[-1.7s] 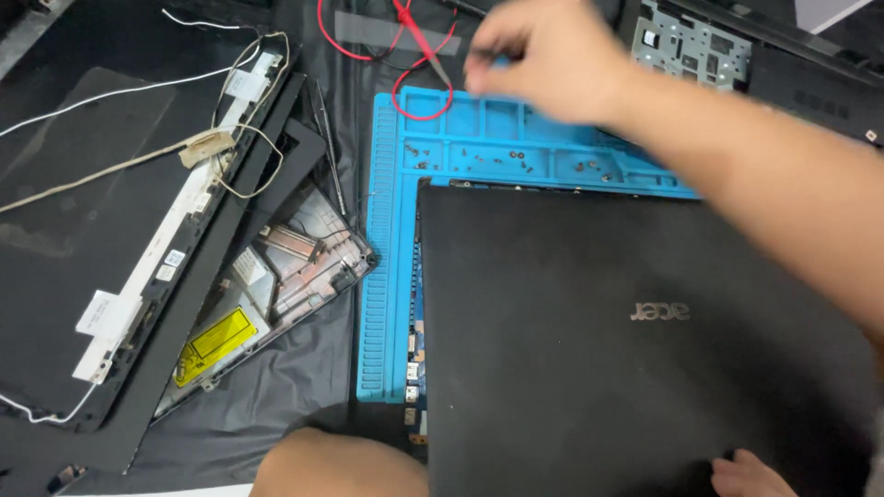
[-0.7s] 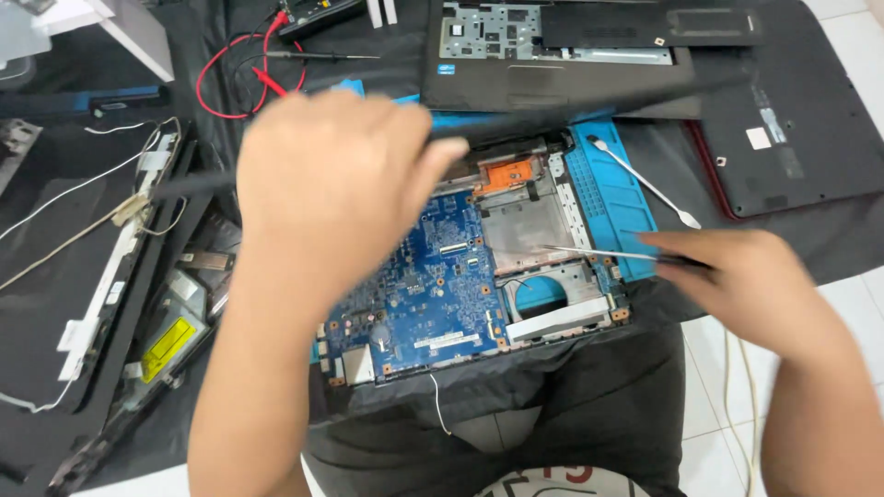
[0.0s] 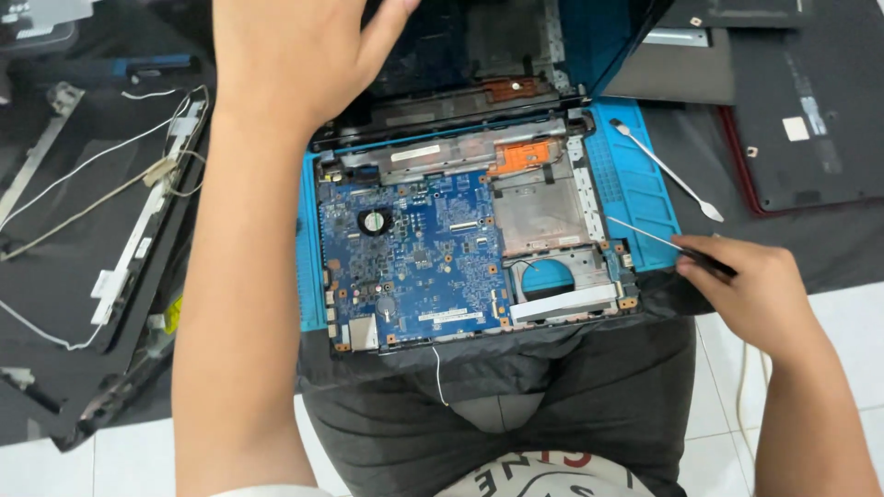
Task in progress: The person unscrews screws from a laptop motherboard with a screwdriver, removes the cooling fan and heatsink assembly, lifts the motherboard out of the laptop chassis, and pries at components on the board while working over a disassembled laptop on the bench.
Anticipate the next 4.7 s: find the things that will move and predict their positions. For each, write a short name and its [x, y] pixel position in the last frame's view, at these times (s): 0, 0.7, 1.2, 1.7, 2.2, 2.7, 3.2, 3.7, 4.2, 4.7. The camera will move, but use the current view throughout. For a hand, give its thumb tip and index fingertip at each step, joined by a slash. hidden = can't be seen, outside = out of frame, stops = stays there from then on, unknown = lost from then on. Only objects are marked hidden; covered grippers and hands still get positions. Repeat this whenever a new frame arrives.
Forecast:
black Acer laptop lid with screen: [483, 78] [453, 107] stops
black-handled screwdriver: [680, 248] [700, 247] [544, 138] [559, 172] [541, 195] [538, 218] [572, 210] [582, 171] [572, 147] [579, 166]
small black power jack with cable: hidden hidden [535, 206] [539, 214] [542, 194] [538, 197] [558, 206] [579, 215] [582, 202] [580, 201]
right hand: [679, 271]/[676, 239] [681, 260]/[689, 246] [548, 202]/[544, 192] [566, 201]/[572, 184] [559, 202]/[555, 187] [560, 204]/[549, 192] [589, 211]/[580, 200] [600, 196]/[590, 186] [581, 190]/[574, 186] [608, 192]/[585, 172]

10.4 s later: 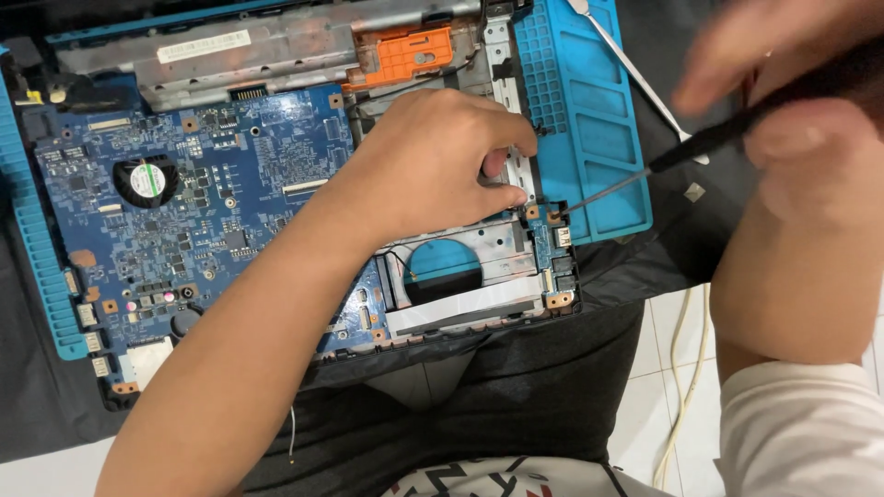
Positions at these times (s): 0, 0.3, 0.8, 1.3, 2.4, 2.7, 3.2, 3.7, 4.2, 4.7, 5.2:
black-handled screwdriver: [718, 138] [715, 128] [725, 145] [737, 180] [439, 361] [446, 371] [461, 391] [615, 471] [765, 325] [721, 208] [719, 203]
left hand: [515, 200]/[522, 160] [515, 199]/[525, 159] [523, 199]/[514, 195] [531, 208]/[510, 211] [530, 200]/[559, 207] [525, 215]/[541, 210] [525, 188]/[516, 200] [534, 200]/[503, 205] [531, 207]/[549, 207] [537, 231]/[542, 209] [537, 228]/[543, 208]
right hand: [774, 131]/[761, 133] [722, 135]/[722, 99] [774, 164]/[778, 130] [836, 217]/[794, 148] [447, 394]/[424, 370] [449, 347]/[456, 348] [485, 414]/[471, 393] [537, 428]/[532, 427] [883, 371]/[828, 335] [783, 213]/[780, 190] [783, 203]/[776, 182]

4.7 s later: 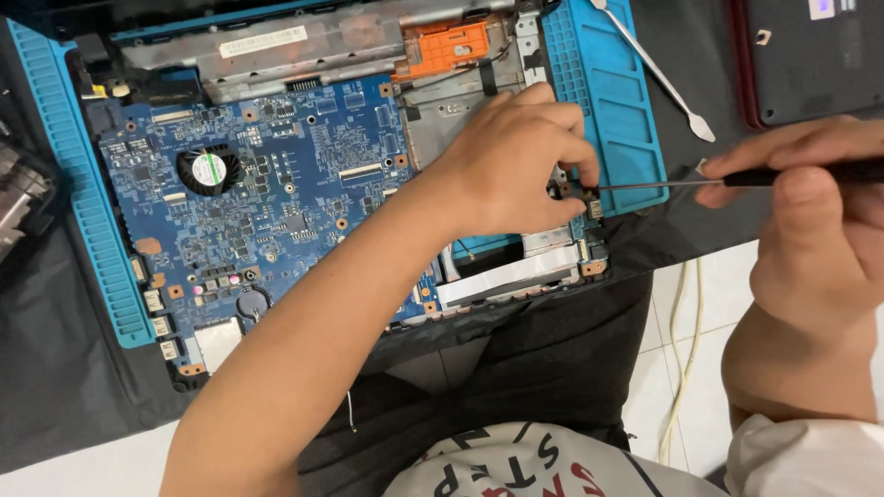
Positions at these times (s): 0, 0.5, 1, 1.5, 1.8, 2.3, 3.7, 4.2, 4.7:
black-handled screwdriver: [746, 178] [744, 174] [759, 134] [757, 140] [770, 116] [765, 148] [745, 133] [740, 174] [759, 145]
left hand: [572, 212]/[577, 192] [572, 210]/[577, 192] [574, 193]/[579, 192] [559, 193]/[576, 190] stops
right hand: [802, 176]/[791, 162] [801, 168]/[788, 156] [746, 149]/[758, 132] [847, 130]/[867, 58] [773, 118]/[848, 54] [775, 125]/[863, 25] [757, 129]/[861, 19] [750, 169]/[844, 102] [852, 132]/[856, 39]

